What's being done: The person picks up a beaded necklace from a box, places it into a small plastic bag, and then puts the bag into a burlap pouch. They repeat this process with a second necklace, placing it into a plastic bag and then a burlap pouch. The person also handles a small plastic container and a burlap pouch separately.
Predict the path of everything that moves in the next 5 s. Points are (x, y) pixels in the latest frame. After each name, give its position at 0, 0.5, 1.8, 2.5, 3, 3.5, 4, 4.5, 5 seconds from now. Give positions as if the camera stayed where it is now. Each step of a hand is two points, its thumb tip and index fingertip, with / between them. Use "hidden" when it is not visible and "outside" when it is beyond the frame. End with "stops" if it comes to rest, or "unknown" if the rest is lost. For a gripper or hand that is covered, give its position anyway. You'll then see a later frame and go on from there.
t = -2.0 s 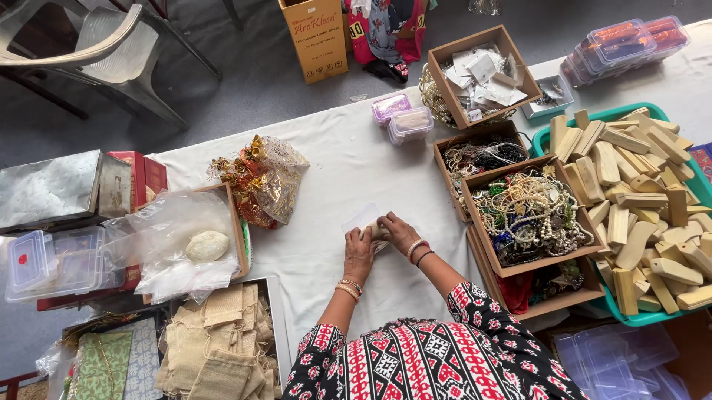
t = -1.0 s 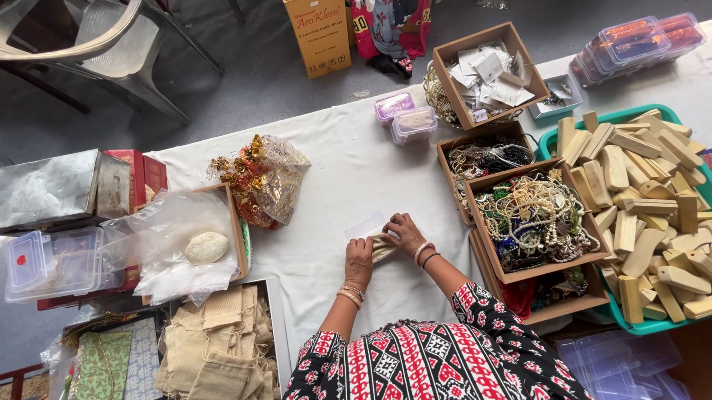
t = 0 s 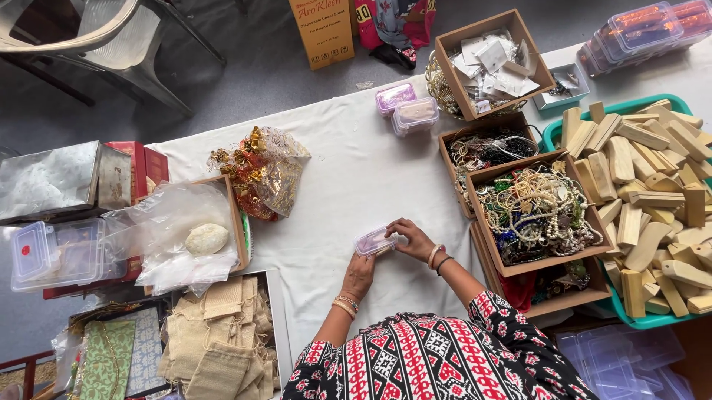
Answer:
small clear plastic container: (376, 242) (377, 244) (375, 216) (383, 122) (379, 127) stops
folded burlap pouch: (376, 244) (377, 246) (375, 218) (383, 125) stops
left hand: (369, 260)/(373, 244) (374, 263)/(370, 243) (371, 235)/(371, 213) (376, 140)/(374, 121) (383, 154)/(361, 133) (386, 281)/(371, 253) (373, 317)/(366, 292) (363, 296)/(367, 290) (438, 245)/(441, 244)
right hand: (395, 244)/(387, 236) (395, 248)/(388, 239) (427, 224)/(428, 212) (432, 224)/(431, 213) (431, 223)/(431, 212) (429, 224)/(428, 214) (430, 245)/(429, 241) (535, 199)/(543, 187) (536, 228)/(538, 223)

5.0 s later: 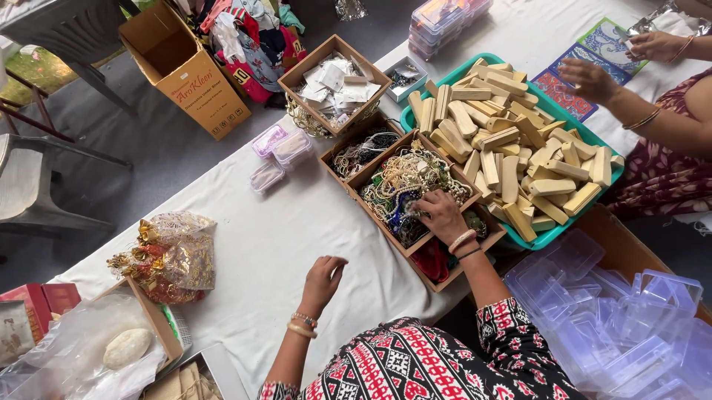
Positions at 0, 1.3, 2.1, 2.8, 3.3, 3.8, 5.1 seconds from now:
pale beaded necklace: (414, 208) (413, 185) (390, 197) (327, 232) (307, 244) (297, 261) (301, 268)
left hand: (342, 266)/(345, 263) (374, 184)/(371, 181) (398, 234)/(397, 201) (287, 273)/(294, 264) (246, 285)/(248, 276) (239, 283)/(222, 277) (292, 266)/(292, 258)
right hand: (416, 215)/(415, 210) (434, 179)/(427, 192) (399, 187)/(389, 193) (370, 167)/(363, 170) (350, 193)/(343, 190) (341, 218)/(340, 221) (302, 254)/(298, 261)

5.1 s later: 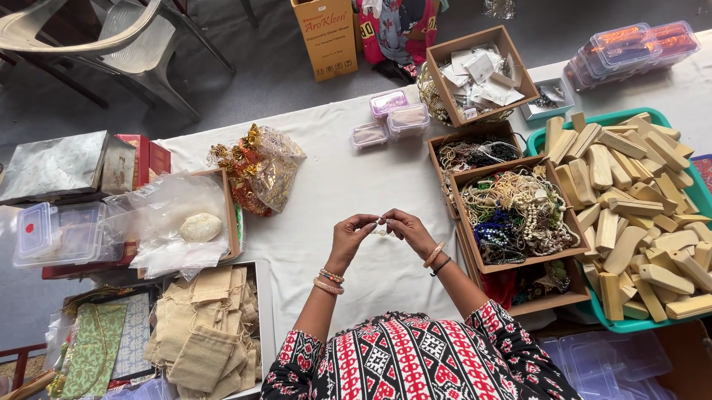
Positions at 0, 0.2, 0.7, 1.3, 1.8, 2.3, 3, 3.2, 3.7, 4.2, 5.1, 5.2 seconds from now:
pale beaded necklace: (380, 231) (382, 242) (380, 234) (376, 235) (379, 213) (375, 224) (367, 226) (367, 224) (362, 219) (355, 225) (351, 232) (351, 232)
left hand: (375, 225)/(377, 217) (375, 225)/(378, 219) (373, 223)/(376, 218) (369, 221)/(374, 219) (378, 210)/(377, 219) (351, 180)/(356, 186) (359, 213)/(360, 209) (368, 235)/(369, 229) (349, 257)/(358, 243) (298, 315)/(302, 302) (180, 263)/(172, 254) (189, 253)/(175, 240)
right hand: (388, 218)/(380, 223) (387, 221)/(381, 224) (386, 218)/(383, 226) (382, 222)/(385, 226) (383, 193)/(371, 201) (401, 199)/(364, 215) (391, 207)/(364, 218) (388, 207)/(363, 218) (368, 226)/(362, 215) (367, 223)/(372, 209) (380, 265)/(388, 268) (379, 264)/(387, 267)

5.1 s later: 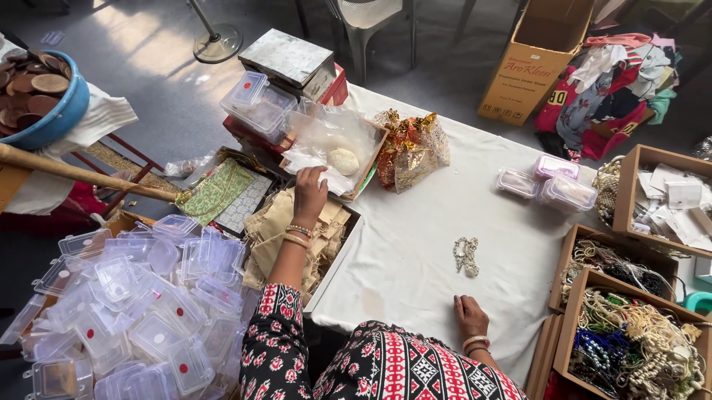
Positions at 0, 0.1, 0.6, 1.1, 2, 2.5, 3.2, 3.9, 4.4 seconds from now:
left hand: (322, 178)/(323, 168) (332, 176)/(332, 159) (325, 139)/(323, 140) (318, 145)/(323, 140) (342, 186)/(338, 170) (344, 184)/(345, 174) (325, 155)/(321, 139) (321, 146)/(318, 125) (307, 142)/(307, 134)
right hand: (457, 296)/(460, 304) (456, 295)/(460, 303) (454, 296)/(458, 303) (454, 293)/(457, 304) (342, 178)/(335, 146) (340, 172)/(339, 137) (417, 265)/(422, 270) (424, 288)/(428, 285) (416, 288)/(421, 285)

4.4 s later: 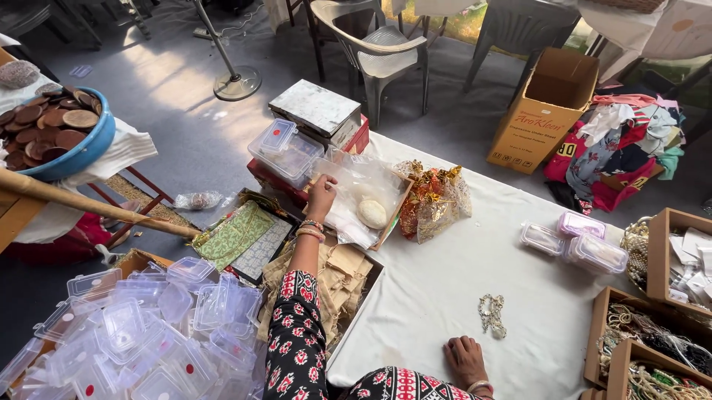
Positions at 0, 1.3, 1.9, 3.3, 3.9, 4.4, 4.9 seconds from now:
pale beaded necklace: (492, 314) (492, 314) (492, 314) (500, 302) (499, 331) (500, 333) (489, 331)
small clear zip bag: (329, 172) (449, 294) (466, 315) (453, 306) (459, 310) (464, 327) (471, 332)
left hand: (334, 190)/(335, 182) (431, 279)/(434, 271) (455, 290)/(455, 298) (475, 319)/(468, 318) (468, 324)/(476, 324) (477, 327)/(476, 325) (479, 329)/(480, 325)
right hand: (445, 347)/(450, 343) (475, 313)/(470, 291) (486, 325)/(491, 320) (490, 310)/(500, 289) (500, 340)/(496, 322) (498, 330)/(498, 327) (487, 336)/(492, 329)

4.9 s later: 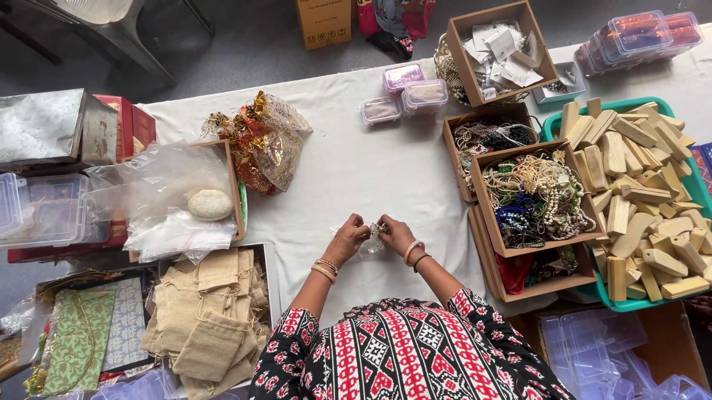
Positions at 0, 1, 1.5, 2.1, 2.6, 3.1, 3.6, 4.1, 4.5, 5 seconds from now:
small clear zip bag: (365, 241) (366, 243) (371, 237) (367, 250) (371, 238) (372, 230) (364, 224) (370, 227) (372, 224) (365, 225)
left hand: (368, 236)/(367, 233) (371, 238)/(370, 233) (371, 235)/(372, 229) (368, 234)/(367, 232) (370, 239)/(375, 235) (369, 236)/(371, 222) (354, 218)/(363, 213) (375, 245)/(367, 210) (357, 221)/(367, 223) (352, 224)/(354, 223)
right hand: (379, 233)/(379, 225) (380, 233)/(375, 230) (373, 231)/(371, 229) (375, 248)/(368, 235) (372, 245)/(374, 226) (379, 232)/(380, 214) (381, 227)/(380, 212) (391, 206)/(395, 197) (386, 220)/(376, 221) (376, 219)/(373, 218)

